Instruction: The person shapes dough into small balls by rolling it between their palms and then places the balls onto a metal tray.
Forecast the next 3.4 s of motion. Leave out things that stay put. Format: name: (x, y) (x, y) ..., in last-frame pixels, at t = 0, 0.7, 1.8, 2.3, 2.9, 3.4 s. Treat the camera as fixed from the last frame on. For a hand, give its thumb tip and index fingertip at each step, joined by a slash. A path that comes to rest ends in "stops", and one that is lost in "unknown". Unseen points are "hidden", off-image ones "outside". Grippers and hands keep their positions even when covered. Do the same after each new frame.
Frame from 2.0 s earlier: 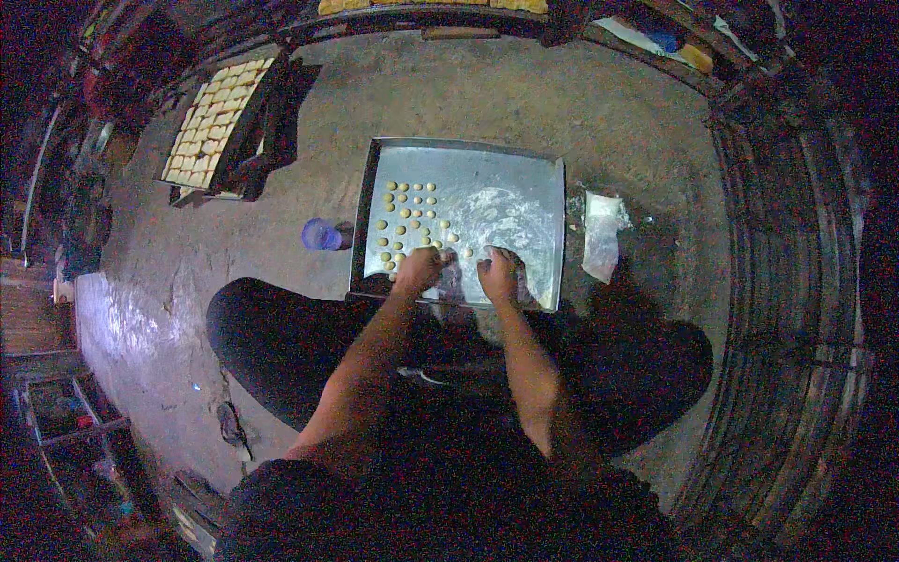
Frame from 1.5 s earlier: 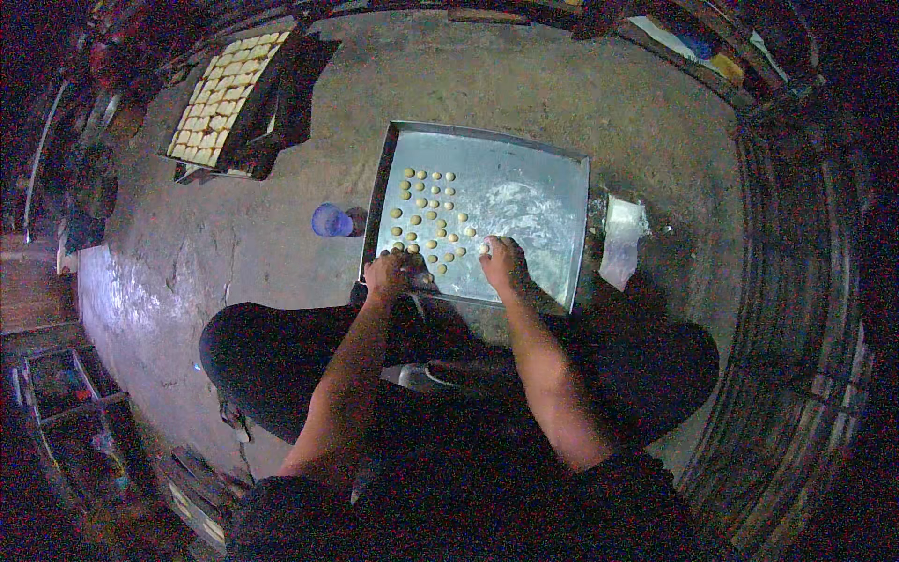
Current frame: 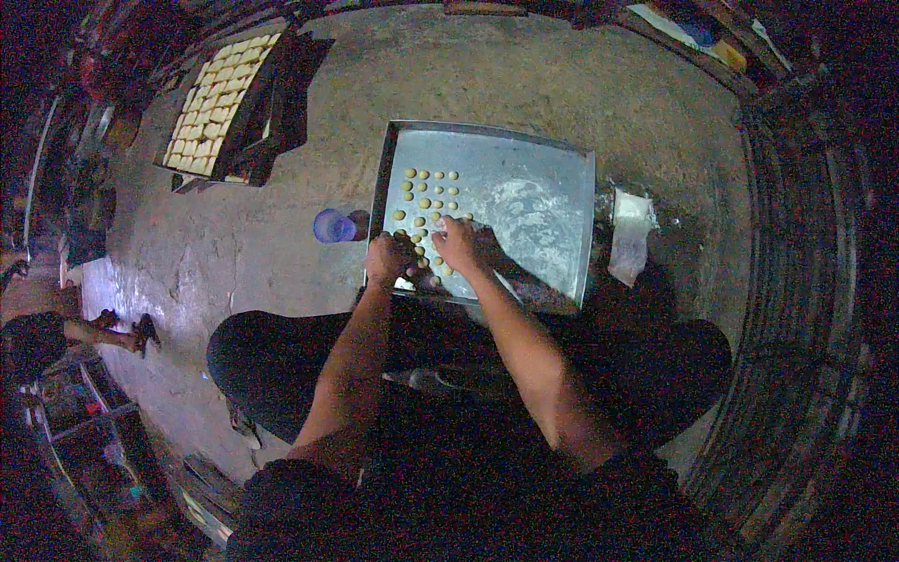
left hand: (411, 245)/(401, 247) (402, 241)/(390, 238) (407, 238)/(390, 235) (398, 252)/(386, 248) (412, 259)/(400, 255) (440, 274)/(428, 265)
right hand: (432, 234)/(440, 223) (495, 240)/(498, 233) (513, 243)/(514, 240) (505, 249)/(506, 245) stops

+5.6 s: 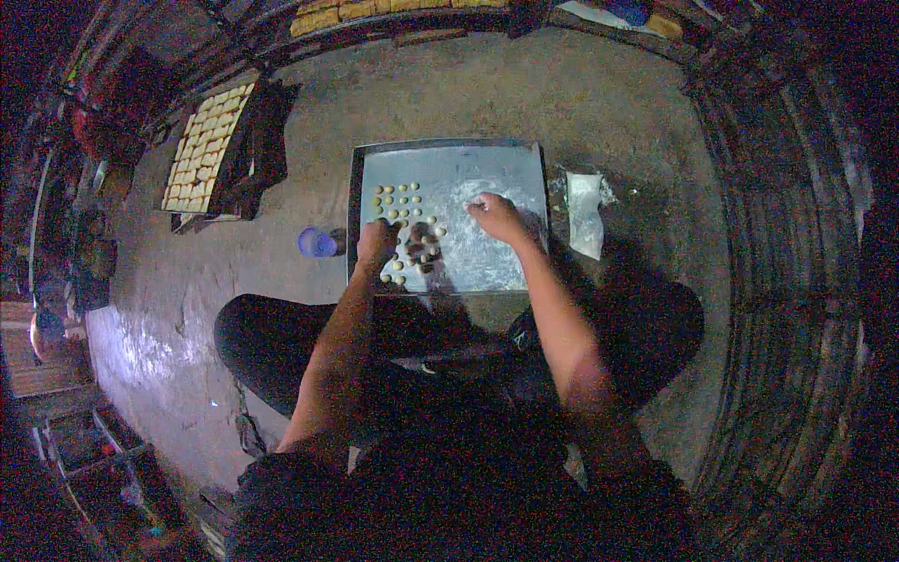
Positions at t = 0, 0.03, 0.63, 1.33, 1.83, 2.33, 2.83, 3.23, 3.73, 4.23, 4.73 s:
clear plastic bag of flour: (586, 229) (586, 229) (586, 229) (586, 229) (587, 225) (581, 207) (584, 206) (534, 182) (507, 213) (519, 257) (514, 258)
left hand: (398, 225)/(386, 233) (403, 221)/(390, 231) (451, 293)/(448, 284) (467, 295)/(463, 289) (480, 298)/(480, 288) (477, 299)/(477, 286) (482, 298)/(482, 289) (488, 282)/(474, 239) (538, 257)/(531, 240) (541, 279)/(544, 285) (542, 273)/(541, 275)
right hand: (466, 208)/(474, 206) (466, 205)/(473, 203) (585, 184)/(587, 176) (590, 203)/(603, 194) (604, 214)/(616, 214) (596, 209)/(605, 211) (610, 204)/(613, 210) (569, 172)/(572, 171) (530, 191)/(535, 188) (529, 222)/(533, 221) (518, 221)/(525, 218)

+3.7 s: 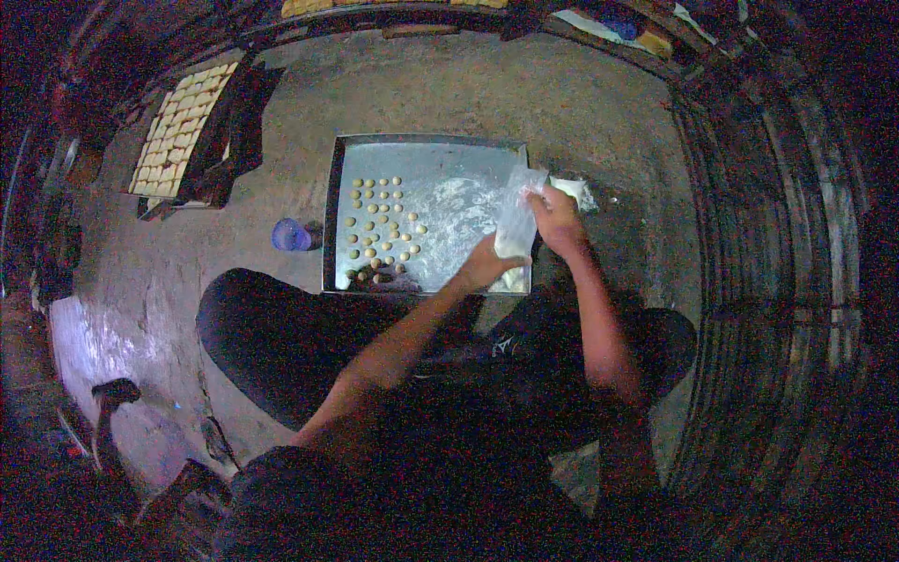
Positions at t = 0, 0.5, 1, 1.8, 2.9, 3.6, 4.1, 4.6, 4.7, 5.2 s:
clear plastic bag of flour: (518, 218) (515, 259) (508, 259) (508, 261) (512, 257) stops
left hand: (528, 263)/(520, 245) (527, 284)/(528, 290) (529, 278)/(525, 280) (531, 278)/(534, 278) (538, 277)/(542, 277) (541, 281)/(546, 270) (545, 278)/(551, 263) (546, 282)/(553, 267) (551, 285)/(557, 271) (546, 276)/(550, 265)
right hand: (526, 197)/(529, 193) (517, 227)/(521, 226) (506, 225)/(512, 222) (507, 227)/(510, 220) (514, 218)/(519, 213) (511, 218)/(516, 219) (518, 216)/(524, 216) (519, 215)/(525, 218) (525, 217)/(531, 220) (515, 215)/(522, 219)

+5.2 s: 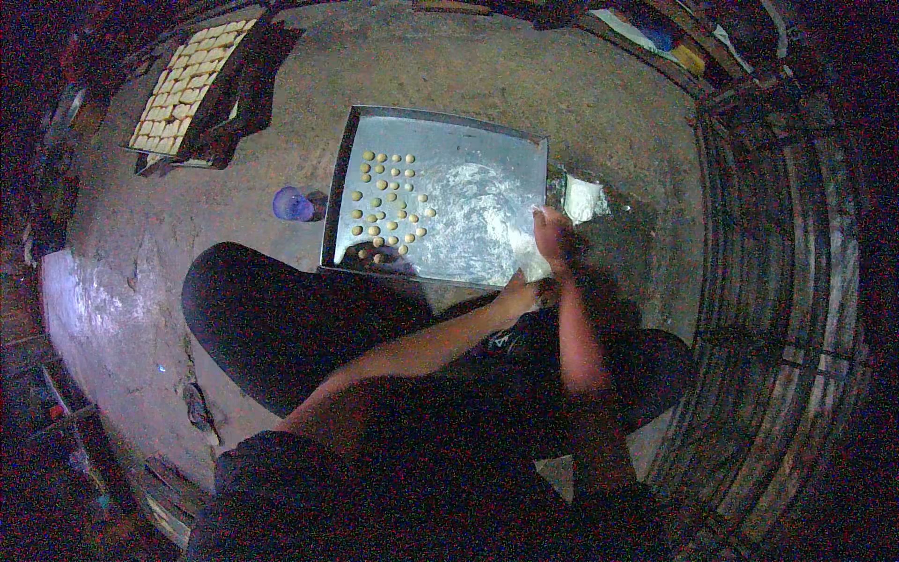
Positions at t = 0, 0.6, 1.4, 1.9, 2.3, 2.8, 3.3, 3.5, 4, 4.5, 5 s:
left hand: (554, 280)/(559, 269) (558, 278)/(557, 262) (552, 281)/(534, 263) (548, 278)/(534, 263) (552, 281)/(538, 265) (547, 280)/(529, 268) (552, 282)/(542, 271) (557, 284)/(549, 276) (551, 281)/(547, 284) stops

